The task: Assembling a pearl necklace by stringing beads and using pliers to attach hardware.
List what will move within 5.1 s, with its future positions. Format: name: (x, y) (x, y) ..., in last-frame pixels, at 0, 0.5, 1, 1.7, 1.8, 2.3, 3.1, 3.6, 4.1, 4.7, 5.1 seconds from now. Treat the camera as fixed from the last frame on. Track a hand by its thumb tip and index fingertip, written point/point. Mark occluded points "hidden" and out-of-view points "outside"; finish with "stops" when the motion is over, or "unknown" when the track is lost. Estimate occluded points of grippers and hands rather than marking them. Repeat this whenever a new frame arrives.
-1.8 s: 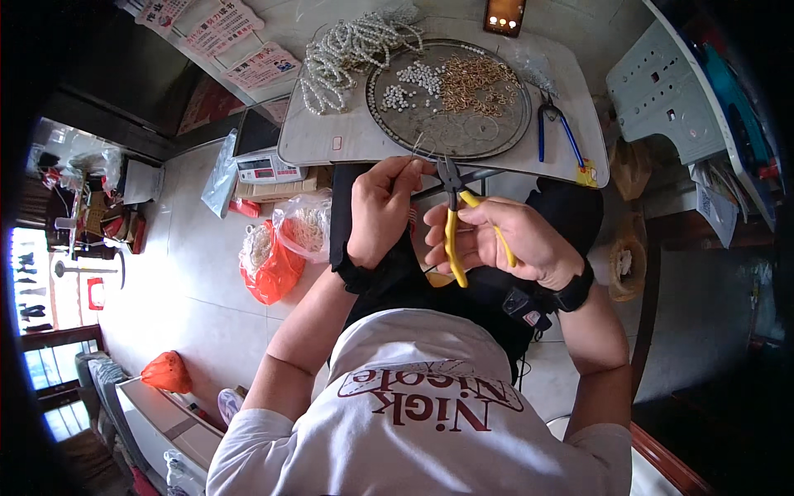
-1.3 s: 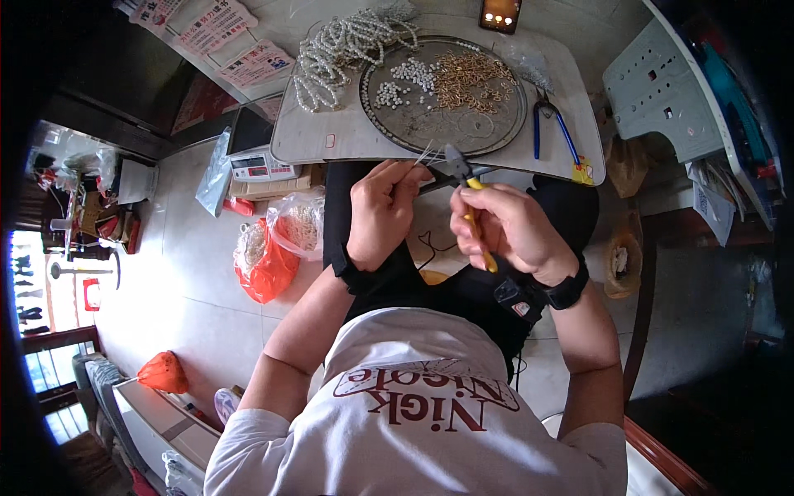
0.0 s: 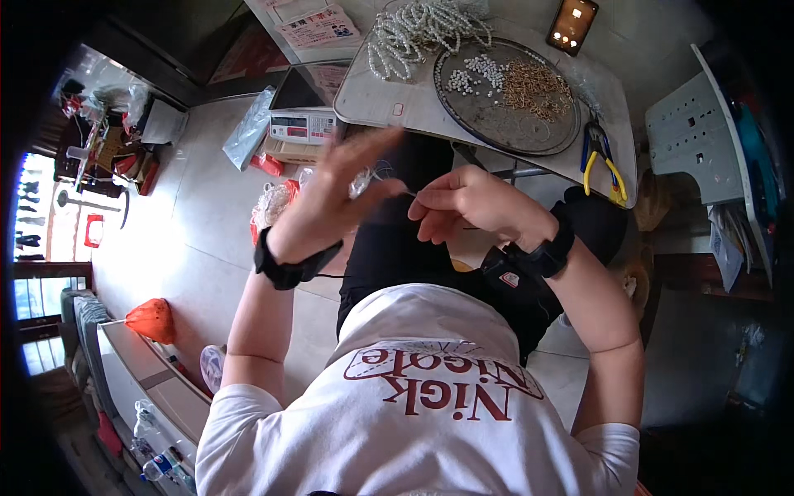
yellow-handled cutting pliers: (600, 159) (600, 159) (600, 159) (619, 155) (616, 150) (515, 186) (601, 153) (601, 153) (601, 153) (601, 153) (620, 154)
bundle of clear beading line: (403, 190) (457, 164) (481, 159) (435, 134) (437, 135) (464, 149) (441, 160) (417, 214) (457, 179) (469, 168) (436, 138)
left hand: (391, 188)/(398, 132) (458, 169)/(474, 178) (482, 165)/(493, 182) (438, 140)/(442, 148) (440, 141)/(443, 146) (461, 159)/(466, 156) (414, 100)/(428, 101) (290, 127)/(272, 112) (447, 186)/(450, 193) (468, 168)/(480, 183) (442, 137)/(452, 156)
right hand: (419, 195)/(417, 217) (508, 181)/(503, 181) (546, 155)/(541, 150) (603, 163)/(621, 152) (602, 151)/(603, 152) (511, 174)/(482, 191) (455, 183)/(447, 201) (437, 221)/(431, 237) (499, 181)/(503, 183) (524, 153)/(528, 151) (611, 158)/(623, 146)

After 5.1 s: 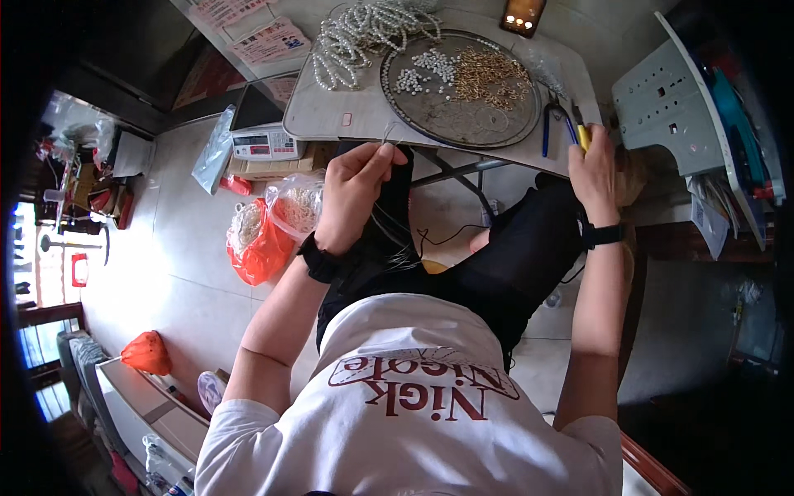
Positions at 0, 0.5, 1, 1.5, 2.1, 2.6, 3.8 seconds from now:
yellow-handled cutting pliers: (583, 135) (428, 186) (566, 128) (557, 135) stops
bundle of clear beading line: (383, 148) (390, 152) (379, 186) (352, 166) (388, 215) (391, 168) (409, 156)
left hand: (389, 146)/(402, 163) (394, 159)/(399, 164) (370, 136)/(392, 147) (250, 104)/(263, 99) (393, 222)/(412, 174) (391, 171)/(415, 179) (418, 164)/(431, 179)
right hand: (574, 140)/(587, 126) (445, 185)/(402, 202) (560, 128)/(582, 125) (429, 195)/(429, 219) (398, 206)/(404, 225) (444, 186)/(445, 187) (543, 136)/(574, 111)

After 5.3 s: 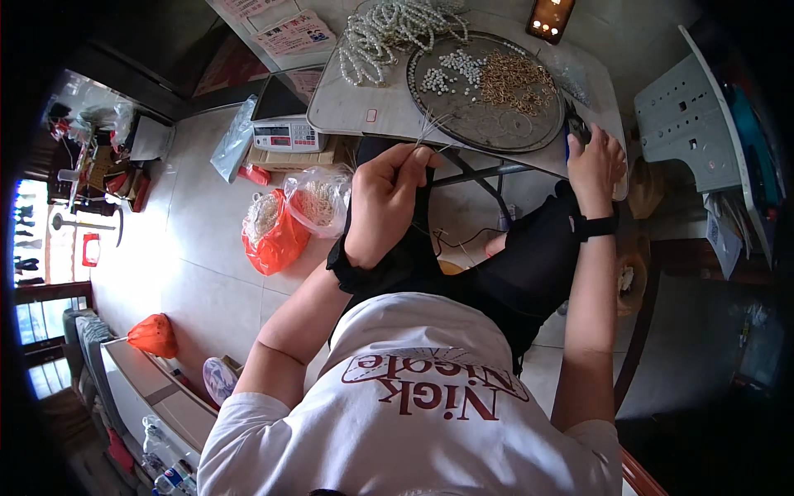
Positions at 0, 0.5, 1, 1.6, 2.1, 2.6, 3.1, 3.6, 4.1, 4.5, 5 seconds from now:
yellow-handled cutting pliers: (583, 136) (591, 150) stops
bundle of clear beading line: (418, 144) (459, 161) (363, 175) (356, 219) (304, 205) (334, 200) (387, 222) (409, 219) (417, 230) (428, 223) (452, 183)
left hand: (424, 153)/(433, 165) (454, 171)/(464, 184) (258, 112)/(264, 112) (235, 162)/(247, 161) (248, 170)/(251, 168) (237, 147)/(244, 146) (306, 164)/(257, 128) (393, 227)/(398, 234) (415, 234)/(406, 261) (420, 234)/(411, 259) (450, 186)/(476, 198)
right hand: (577, 137)/(597, 126) (474, 148)/(469, 134) (464, 216)/(455, 241) (440, 228)/(435, 251) (443, 220)/(452, 203) (414, 220)/(408, 248) (410, 229)/(404, 247) (496, 254)/(500, 250) (649, 308)/(653, 295) (465, 239)/(472, 229) (476, 177)/(463, 170)

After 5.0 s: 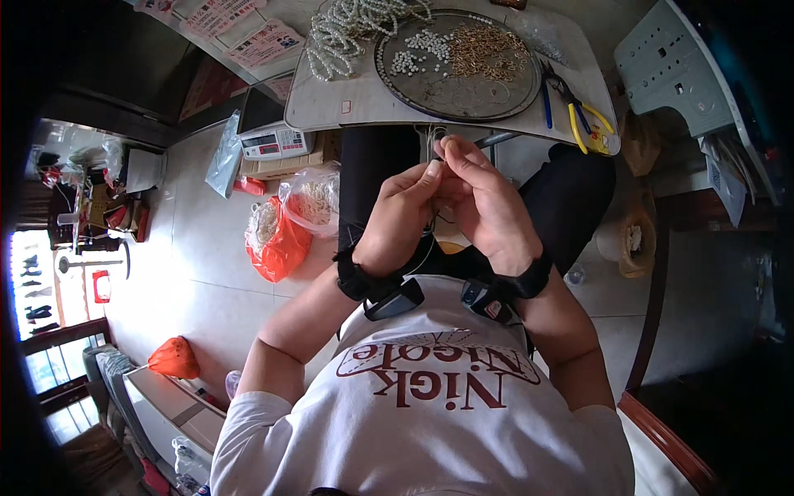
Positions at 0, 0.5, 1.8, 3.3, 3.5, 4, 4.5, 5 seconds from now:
yellow-handled cutting pliers: (577, 107) (577, 107) (545, 93) (571, 103) stops
bundle of clear beading line: (434, 157) (403, 139) (386, 137) (422, 196) (407, 184) (409, 206) (397, 169) (425, 157)
left hand: (433, 160)/(462, 169) (411, 136)/(426, 156) (394, 141)/(406, 159) (411, 220)/(425, 205) (394, 190)/(401, 190) (403, 211)/(403, 220) (391, 175)/(407, 186) (422, 162)/(439, 173)
right hand: (457, 147)/(444, 142) (570, 128)/(592, 95) (532, 97)/(533, 97) (424, 199)/(430, 204) (499, 191)/(497, 197) (662, 251)/(671, 250) (443, 206)/(446, 198) (455, 148)/(450, 143)

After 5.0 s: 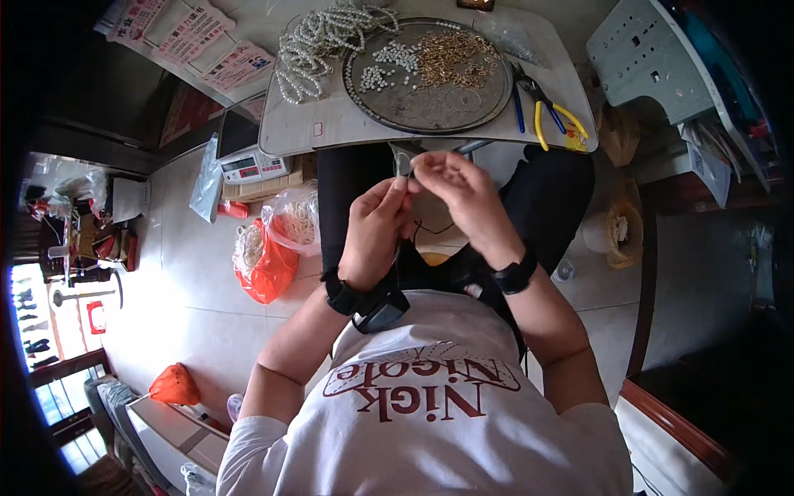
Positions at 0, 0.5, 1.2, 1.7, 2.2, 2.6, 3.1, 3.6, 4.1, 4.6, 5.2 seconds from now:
yellow-handled cutting pliers: (546, 105) (566, 96) (426, 179) (552, 104) stops
bundle of clear beading line: (401, 175) (355, 144) (374, 151) (342, 210) (312, 192) (369, 181) (592, 209) (700, 284) (619, 294) (306, 237) (352, 239)
small round spool of clear line: (563, 269) (563, 269) (563, 269) (563, 269) (563, 269) (568, 295) hidden hidden hidden hidden hidden
left hand: (398, 179)/(416, 190) (358, 147)/(366, 150) (369, 163)/(374, 160) (308, 152)/(318, 147) (264, 98)/(275, 87) (322, 34)/(328, 26) (627, 176)/(619, 167) (695, 288)/(687, 294) (686, 227)/(686, 253) (153, 176)/(155, 176) (349, 247)/(350, 196)
right hand: (430, 163)/(426, 157) (560, 101)/(569, 94) (435, 172)/(418, 196) (585, 110)/(580, 101) (546, 283)/(566, 293) (551, 291)/(566, 306) (527, 356)/(522, 360) (701, 327)/(702, 317) (599, 294)/(583, 283) (441, 260)/(428, 285) (358, 228)/(366, 237)

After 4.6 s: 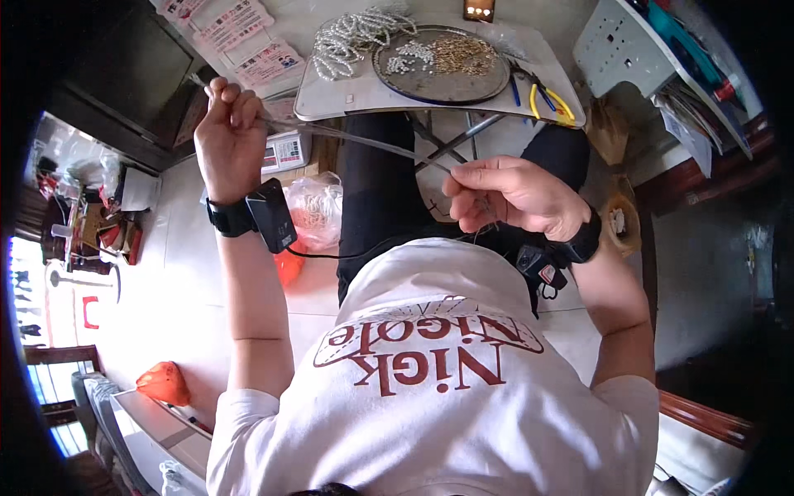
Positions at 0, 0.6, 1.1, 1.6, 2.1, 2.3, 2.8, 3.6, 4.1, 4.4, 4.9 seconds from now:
yellow-handled cutting pliers: (540, 89) (540, 89) (540, 89) (540, 89) (547, 71) (467, 89) (441, 94) (544, 89) stops
bundle of clear beading line: (347, 138) (375, 181) (384, 142) (401, 117) (382, 111) (403, 74) (401, 86) (341, 117) (274, 132) (273, 130) (339, 128)
left hand: (216, 87)/(220, 86) (373, 186)/(378, 137) (387, 117)/(409, 123) (400, 112)/(412, 115) (377, 82)/(392, 96) (407, 76)/(418, 87) (400, 85)/(408, 97) (302, 87)/(313, 82) (247, 123)/(253, 115) (257, 120)/(255, 115) (254, 76)/(258, 71)
right hand: (460, 165)/(449, 193) (381, 173)/(387, 185) (438, 126)/(440, 128) (439, 114)/(439, 113) (539, 76)/(548, 72) (480, 88)/(443, 95) (451, 91)/(434, 102) (472, 130)/(475, 147) (645, 209)/(639, 222) (660, 221)/(664, 225) (382, 140)/(383, 165)

